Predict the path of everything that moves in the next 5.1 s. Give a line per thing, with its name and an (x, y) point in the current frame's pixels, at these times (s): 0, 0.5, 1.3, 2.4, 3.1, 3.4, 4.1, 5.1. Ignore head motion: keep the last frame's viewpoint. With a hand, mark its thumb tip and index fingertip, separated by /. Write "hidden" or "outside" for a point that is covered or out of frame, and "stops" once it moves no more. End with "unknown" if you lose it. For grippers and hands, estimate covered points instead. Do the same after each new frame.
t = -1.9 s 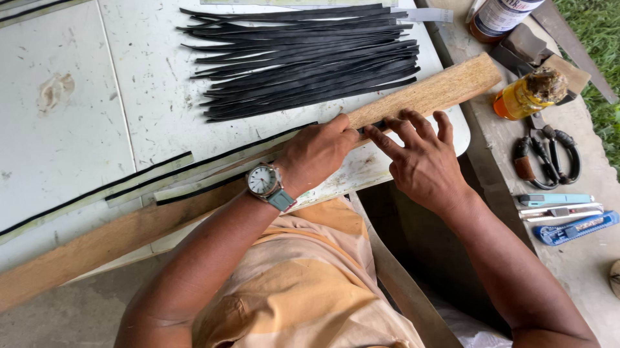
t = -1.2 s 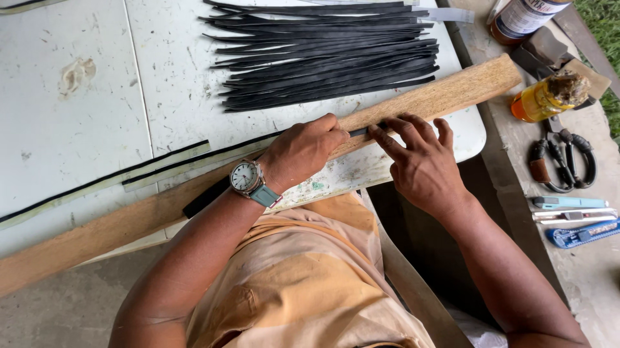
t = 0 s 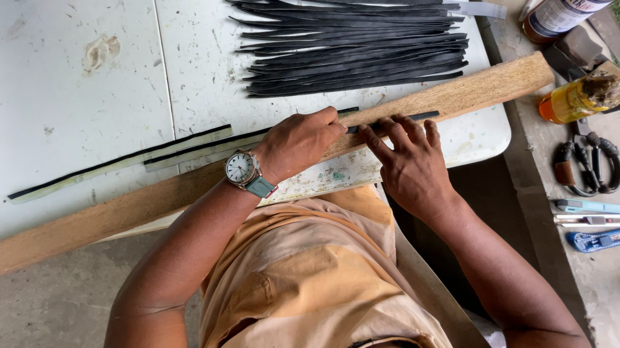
long black leather strip: (353, 130) (357, 132) (389, 121) (364, 125) (366, 132) (376, 128) (366, 124) (369, 121)
left hand: (328, 136)/(339, 132) (329, 141)/(338, 138) (360, 128)/(371, 129) (337, 132)/(348, 127) (332, 136)/(343, 131) (326, 137)/(335, 132) (313, 145)/(318, 141) (289, 148)/(299, 141)
right hand: (386, 161)/(365, 125) (424, 135)/(423, 126) (427, 150)/(405, 115) (398, 156)/(377, 120) (410, 150)/(384, 120) (386, 164)/(363, 126) (373, 155)/(342, 131) (344, 154)/(314, 127)

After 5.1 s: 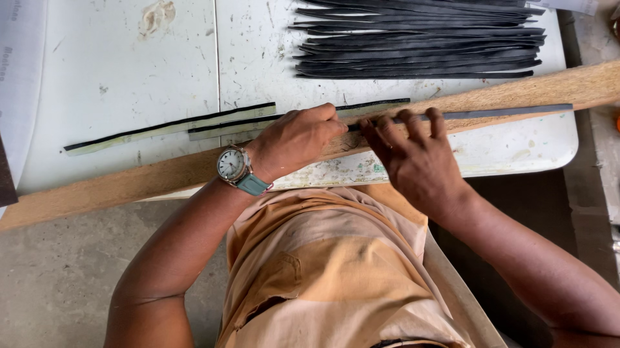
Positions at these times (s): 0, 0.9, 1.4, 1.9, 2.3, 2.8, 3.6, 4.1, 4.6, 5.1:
long black leather strip: (422, 117) (431, 114) (433, 115) (427, 119) (429, 116) (430, 110) (435, 101) (427, 116) (424, 47) hidden
left hand: (334, 137)/(344, 130) (307, 135)/(317, 127) (292, 135)/(302, 128) (293, 138)/(306, 132) (291, 144)/(298, 123) (306, 160)/(299, 121) (310, 158)/(303, 120) (303, 139)/(306, 128) (299, 52)/(295, 47) (275, 28)/(274, 43)
right hand: (390, 149)/(363, 118) (361, 149)/(337, 122) (347, 156)/(322, 126) (341, 152)/(310, 127) (331, 149)/(315, 122) (355, 155)/(339, 115) (570, 116)/(585, 71) (576, 99)/(575, 88) (583, 28)/(583, 14) (568, 10)/outside

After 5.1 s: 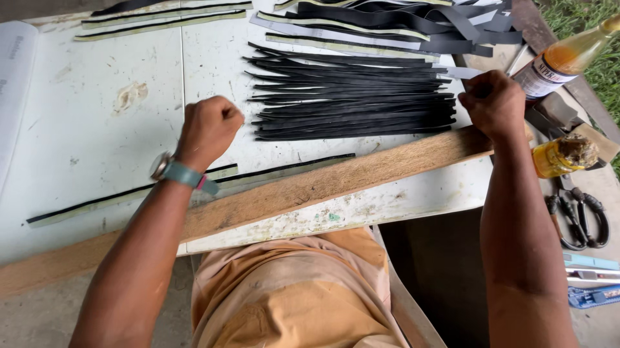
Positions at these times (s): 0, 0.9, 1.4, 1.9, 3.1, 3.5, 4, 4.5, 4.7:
long black leather strip with pale glued underside: (134, 193) (134, 193) (128, 181) (86, 198) (131, 136) (202, 245) (300, 198) (303, 208) (315, 206)
left hand: (235, 115)/(234, 126) (246, 249)/(245, 265) (245, 252)/(248, 267) (259, 230)/(263, 243) (115, 171)/(95, 126) outside (183, 230)/(181, 222) (174, 251)/(174, 244) (201, 228)/(195, 213)
right hand: (460, 97)/(471, 87) (241, 162)/(235, 151) (233, 146)/(235, 146) (238, 236)/(237, 239) (242, 242)/(224, 161) (274, 308)/(229, 264) (427, 173)/(422, 171) (420, 180)/(416, 174) (429, 174)/(416, 167)

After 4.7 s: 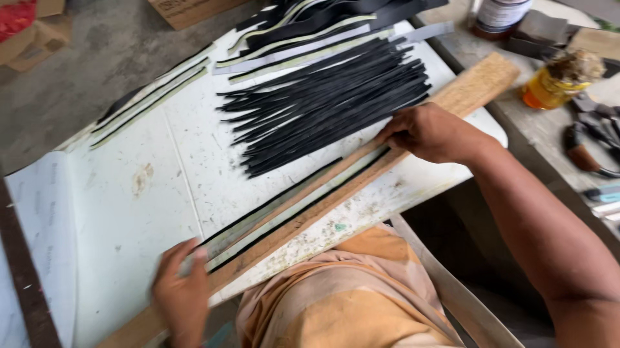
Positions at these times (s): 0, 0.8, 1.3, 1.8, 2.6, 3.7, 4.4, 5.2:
long black leather strip with pale glued underside: (298, 206) (299, 204) (275, 219) (270, 223) (273, 222) (254, 235) (336, 187) (315, 201)
left hand: (201, 252)/(194, 241) (374, 160)/(380, 150) (365, 165)/(372, 152) (364, 168)/(371, 157) (364, 175)/(366, 175) (339, 190)/(344, 180) (316, 204)/(321, 195) (296, 216)/(301, 208)
right hand: (392, 144)/(379, 141) (397, 151)/(394, 143) (398, 156)/(388, 148) (389, 161)/(382, 152) (400, 170)/(376, 150) (397, 184)/(363, 163) (375, 198)/(343, 174) (344, 212)/(317, 190)

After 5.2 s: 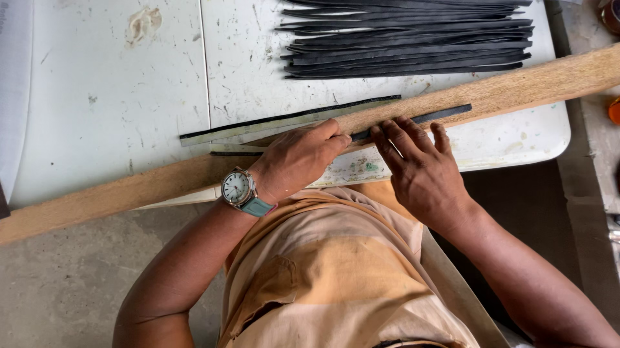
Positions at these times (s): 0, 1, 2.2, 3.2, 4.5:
long black leather strip with pale glued underside: (358, 136) (336, 134) (459, 108) (485, 104) (479, 103)
left hand: (338, 148)/(345, 140) (304, 154)/(300, 149) (433, 116)/(435, 116) (394, 128)/(390, 122) (362, 127)/(370, 121)
right hand: (393, 160)/(373, 124) (348, 165)/(320, 131) (501, 138)/(488, 96) (452, 150)/(433, 113) (410, 147)/(386, 118)

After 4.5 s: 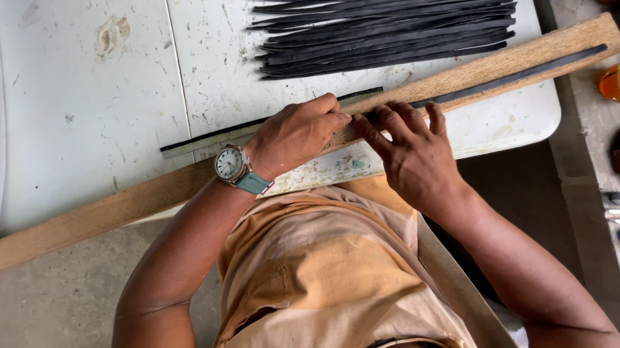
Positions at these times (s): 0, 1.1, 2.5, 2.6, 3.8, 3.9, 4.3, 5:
long black leather strip with pale glued underside: (450, 97) (464, 94) (401, 85) (402, 83) (400, 95) (396, 98) (385, 103) outside
left hand: (337, 127)/(345, 120) (298, 133)/(306, 122) (284, 161)/(269, 118) (281, 164)/(269, 122) (270, 147)/(266, 136) (269, 145)/(267, 133) (264, 141)/(264, 137) (271, 24)/(263, 15)
right hand: (386, 144)/(361, 116) (368, 143)/(346, 116) (315, 150)/(287, 117) (322, 146)/(290, 115) (569, 43)/(564, 33) (571, 42)/(567, 29) (559, 50)/(552, 40) outside

